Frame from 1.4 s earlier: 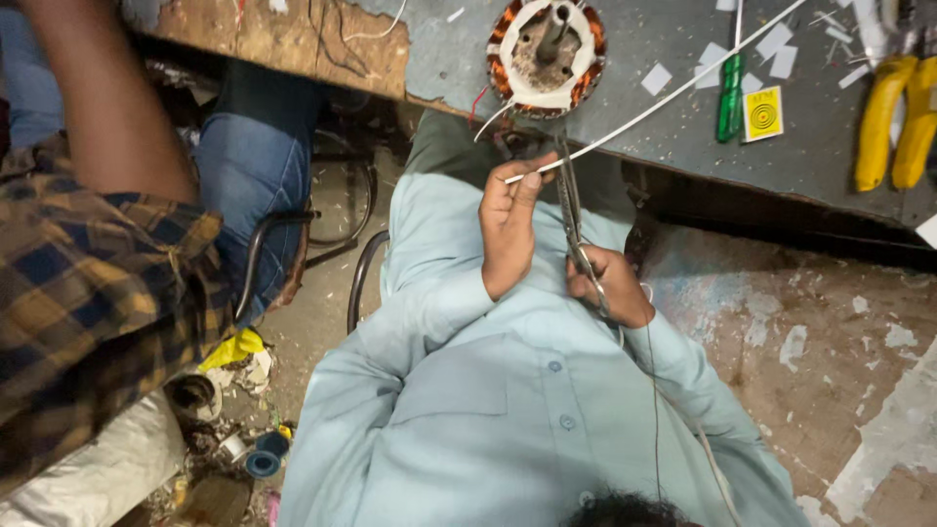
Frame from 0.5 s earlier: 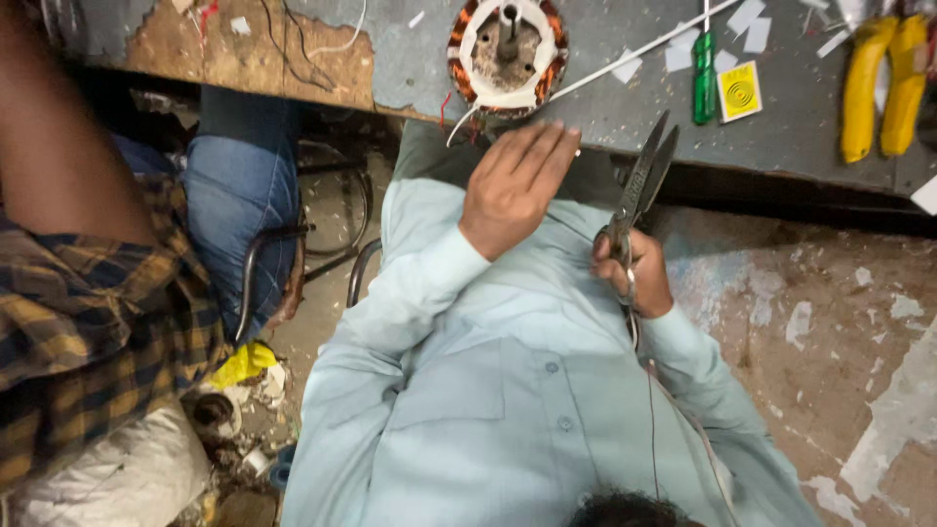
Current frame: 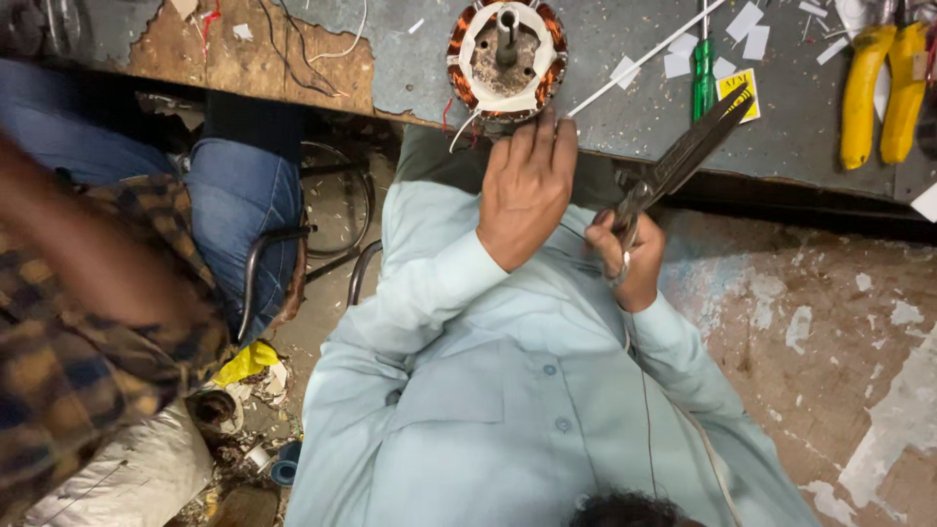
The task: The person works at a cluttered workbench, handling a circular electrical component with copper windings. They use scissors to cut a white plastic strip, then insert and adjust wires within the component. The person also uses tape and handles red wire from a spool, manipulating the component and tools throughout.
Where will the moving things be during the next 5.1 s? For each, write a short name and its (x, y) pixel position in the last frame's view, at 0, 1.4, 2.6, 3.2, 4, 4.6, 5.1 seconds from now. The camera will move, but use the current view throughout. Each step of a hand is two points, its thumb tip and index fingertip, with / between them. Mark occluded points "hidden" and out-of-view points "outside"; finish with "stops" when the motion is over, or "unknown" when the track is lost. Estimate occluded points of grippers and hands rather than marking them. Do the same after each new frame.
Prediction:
large metal scissors: (644, 193) (587, 244) (656, 187) (644, 244) (796, 130) (753, 144) (753, 144)
long white sleeving tube: (647, 57) (654, 114) (645, 118) (747, 106) (672, 38) stops
short white sleeve piece: hidden hidden (572, 200) (593, 214) (623, 234) (486, 191) (487, 211)
left hand: (557, 158)/(561, 120) (534, 207)/(542, 191) (566, 213)/(575, 198) (607, 184)/(619, 161) (590, 232)/(610, 215) (480, 198)/(480, 177) (491, 219)/(496, 209)
right hand: (586, 227)/(597, 232) (592, 293)/(592, 281) (592, 232)/(599, 221) (644, 301)/(647, 289) (787, 183)/(805, 167) (536, 228)/(526, 214) (558, 229)/(567, 225)

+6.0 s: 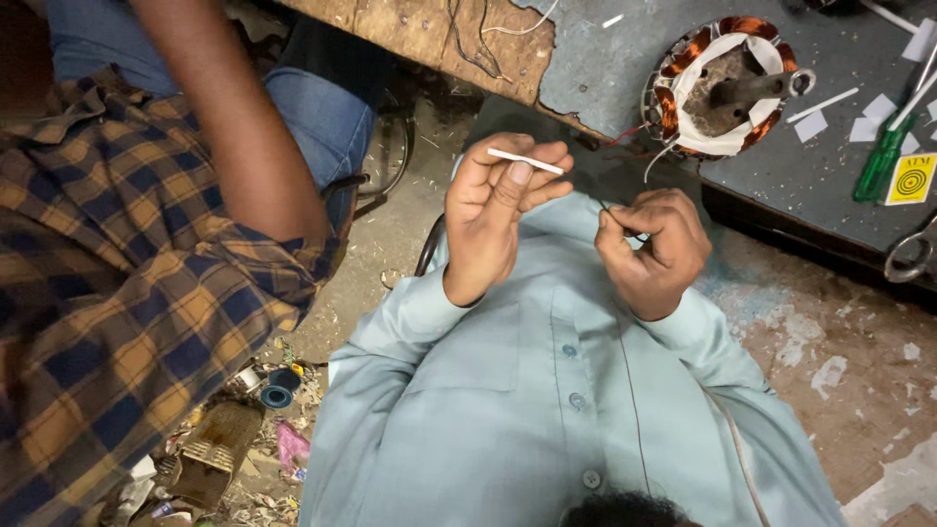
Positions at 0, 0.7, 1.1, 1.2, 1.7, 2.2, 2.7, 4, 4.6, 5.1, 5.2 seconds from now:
short white sleeve piece: (524, 161) (588, 246) (605, 221) (611, 217) (644, 223) (642, 223) (645, 217) (647, 150) stops
short white sleeve piece: (823, 104) (823, 104) (823, 104) (823, 104) (823, 104) (823, 104) (823, 104) (623, 227) (639, 221) (592, 183) (583, 165)
left hand: (517, 166)/(525, 142) (487, 315)/(492, 308) (509, 281)/(525, 278) (530, 238)/(540, 221) (624, 205)/(632, 208) (616, 209)/(625, 216) (617, 206)/(629, 207) (632, 237)/(639, 214) (638, 222)/(651, 206) (593, 177)/(607, 159) (568, 162)/(583, 136)
right hand: (605, 211)/(624, 218) (596, 272)/(598, 254) (588, 253)/(576, 242) (593, 254)/(585, 241) (615, 250)/(616, 244) (618, 250)/(615, 246) (623, 251)/(613, 246) (644, 242)/(647, 232) (640, 242)/(626, 245) (678, 234)/(694, 220) (631, 211)/(654, 202)

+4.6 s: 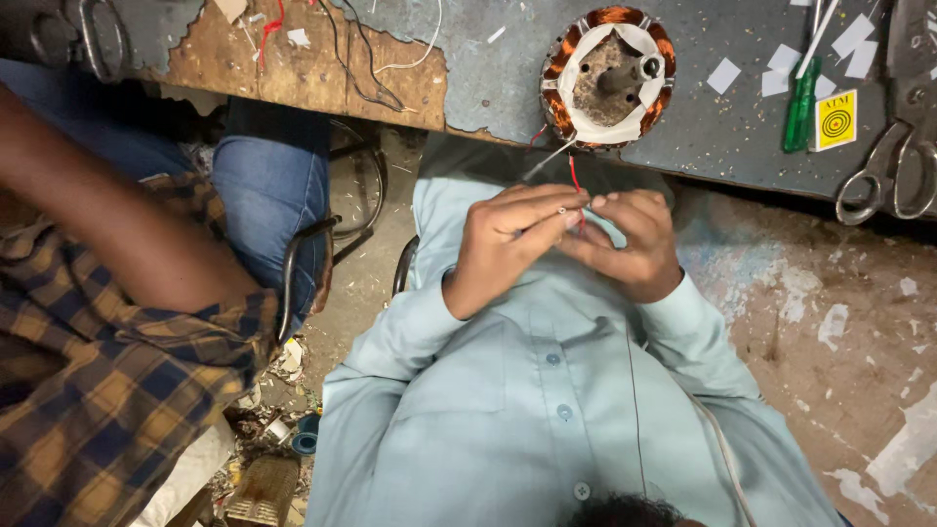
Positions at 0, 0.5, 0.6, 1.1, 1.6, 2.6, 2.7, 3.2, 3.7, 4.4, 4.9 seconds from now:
copper-wound stator: (608, 79) (608, 79) (608, 79) (608, 79) (608, 79) (608, 79) (608, 79) (623, 57) stops
short white sleeve piece: (565, 214) (506, 190) (490, 175) (404, 166) (518, 188) (585, 173) (586, 175) (632, 149) (627, 146) stops
left hand: (566, 214)/(575, 195) (504, 184)/(516, 160) (473, 177)/(483, 146) (384, 174)/(397, 143) (435, 249)/(431, 251) (516, 237)/(534, 212) (542, 159)/(568, 142) (599, 134)/(609, 117) (608, 134)/(604, 116) (598, 134)/(606, 112) (598, 138)/(604, 114)
right hand: (581, 228)/(563, 237) (589, 229)/(602, 210) (544, 213)/(560, 200) (507, 193)/(520, 188) (552, 186)/(559, 171) (590, 211)/(569, 189) (595, 209)/(579, 187) (647, 169)/(642, 149) (637, 164)/(641, 154) (643, 162)/(635, 154) (640, 170)/(638, 157)

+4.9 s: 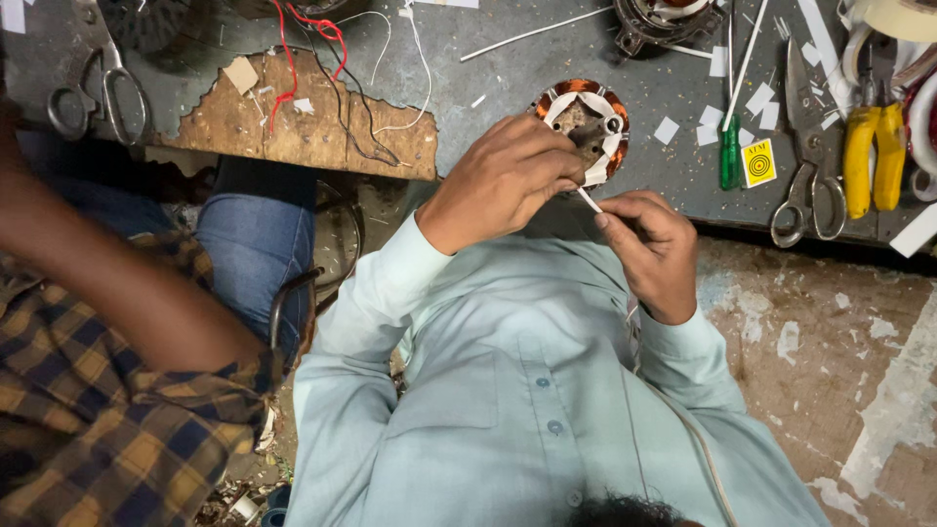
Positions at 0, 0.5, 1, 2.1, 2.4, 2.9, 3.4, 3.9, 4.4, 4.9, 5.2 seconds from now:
copper-wound stator: (581, 129) (609, 145) (580, 125) stops
short white sleeve piece: (589, 201) (594, 200) (557, 195) stops
short white sleeve piece: (691, 51) (691, 51) (718, 60) (515, 175) (520, 180) (484, 168) (443, 152) (440, 165) (439, 183) (427, 169) (425, 172)
left hand: (568, 192)/(572, 173) (573, 184)/(594, 158) (555, 270)/(560, 255) (533, 192)/(542, 181) (535, 192)/(550, 183) (492, 179)/(488, 144) (434, 163)/(439, 140) (433, 177)/(433, 157) (440, 190)/(438, 173) (420, 183)/(416, 159) (418, 185)/(415, 164)
right hand: (604, 218)/(601, 207) (606, 228)/(615, 210) (748, 80)/(746, 76) (540, 237)/(527, 244) (535, 249)/(530, 268) (570, 218)/(582, 199) (554, 185)/(570, 193) (538, 194)/(558, 204) (525, 203)/(542, 191) (532, 186)/(547, 192) (523, 199)/(536, 205)

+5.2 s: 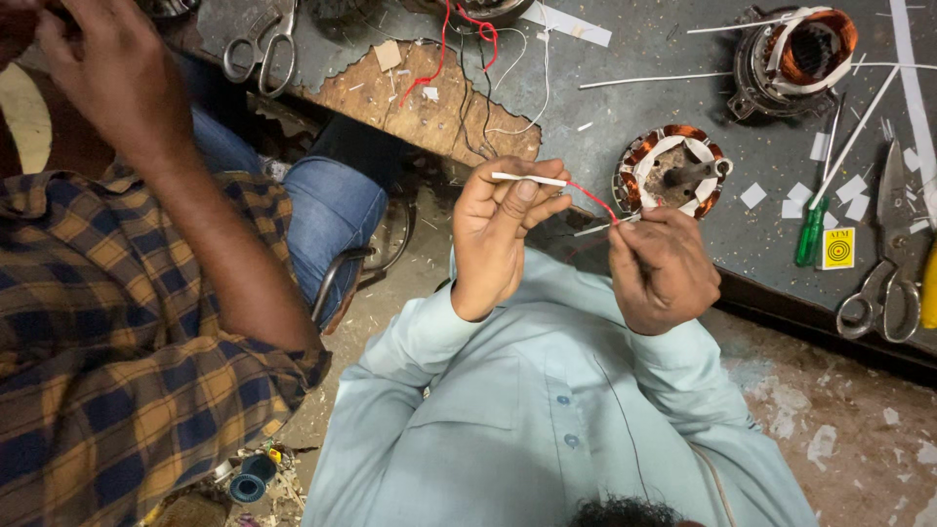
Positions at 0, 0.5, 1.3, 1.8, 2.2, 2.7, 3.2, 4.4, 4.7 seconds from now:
copper-wound stator: (671, 173) (671, 173) (671, 173) (671, 173) (692, 189) stops
short white sleeve piece: (641, 231) (641, 231) (641, 231) (641, 231) (641, 231) (641, 231) (641, 231) (642, 247) (669, 224)
short white sleeve piece: (529, 179) (523, 175) (608, 261) (639, 260) (664, 251) (676, 244) (661, 236) (641, 248) (665, 225)
left hand: (524, 185)/(526, 167) (515, 181)/(521, 161) (530, 291)/(530, 287) (582, 375)/(596, 366) (633, 217)/(667, 208) (646, 229)/(658, 216) (633, 221)/(630, 206) (633, 232)/(620, 239) (637, 229)/(645, 211)
right hand: (611, 224)/(624, 231) (608, 227)/(620, 233) (642, 264)/(646, 259) (633, 283)/(622, 272) (667, 275)/(664, 258) (691, 261)/(702, 261) (674, 262)/(692, 248) (634, 271)/(653, 249) (678, 270)/(683, 249)

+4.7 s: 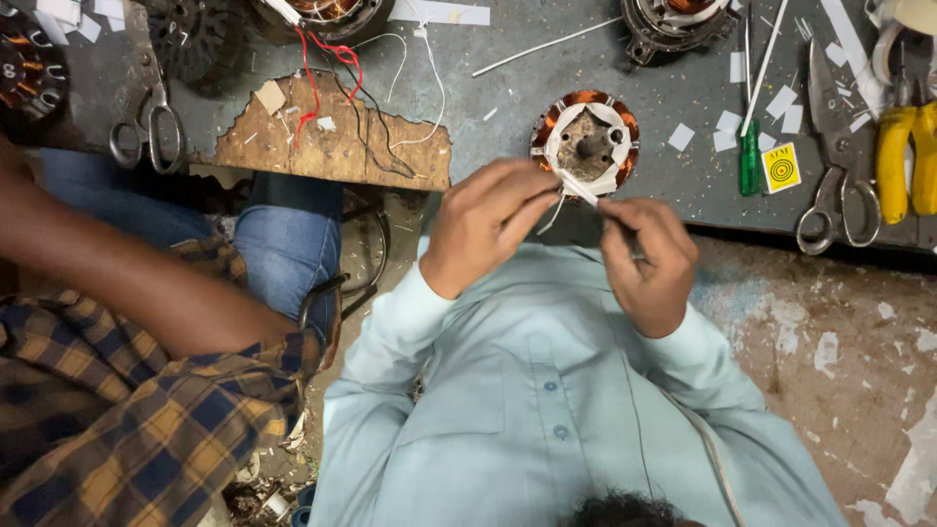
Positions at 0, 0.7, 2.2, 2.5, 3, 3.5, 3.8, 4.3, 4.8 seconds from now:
copper-wound stator: (586, 143) (591, 141) (591, 138) (591, 143) (591, 144) (591, 142) (593, 143) (600, 145) (605, 142)
short white sleeve piece: (552, 217) (552, 217) (566, 211) (576, 187) (564, 183) (591, 185) (591, 184) (587, 185) (600, 182)
left hand: (550, 202)/(552, 181) (572, 173)/(581, 160) (561, 173)/(581, 165) (553, 172)/(578, 167) (548, 170)/(575, 164) (557, 181)/(568, 171) (560, 186)/(582, 172) (546, 185)/(585, 169) (553, 195)/(591, 172)
right hand: (612, 225)/(609, 203) (628, 198)/(623, 186) (584, 235)/(594, 224) (591, 204)/(599, 188) (578, 201)/(585, 181) (607, 206)/(617, 176) (604, 204)/(609, 179) (609, 206)/(609, 188) (611, 210)/(616, 190)

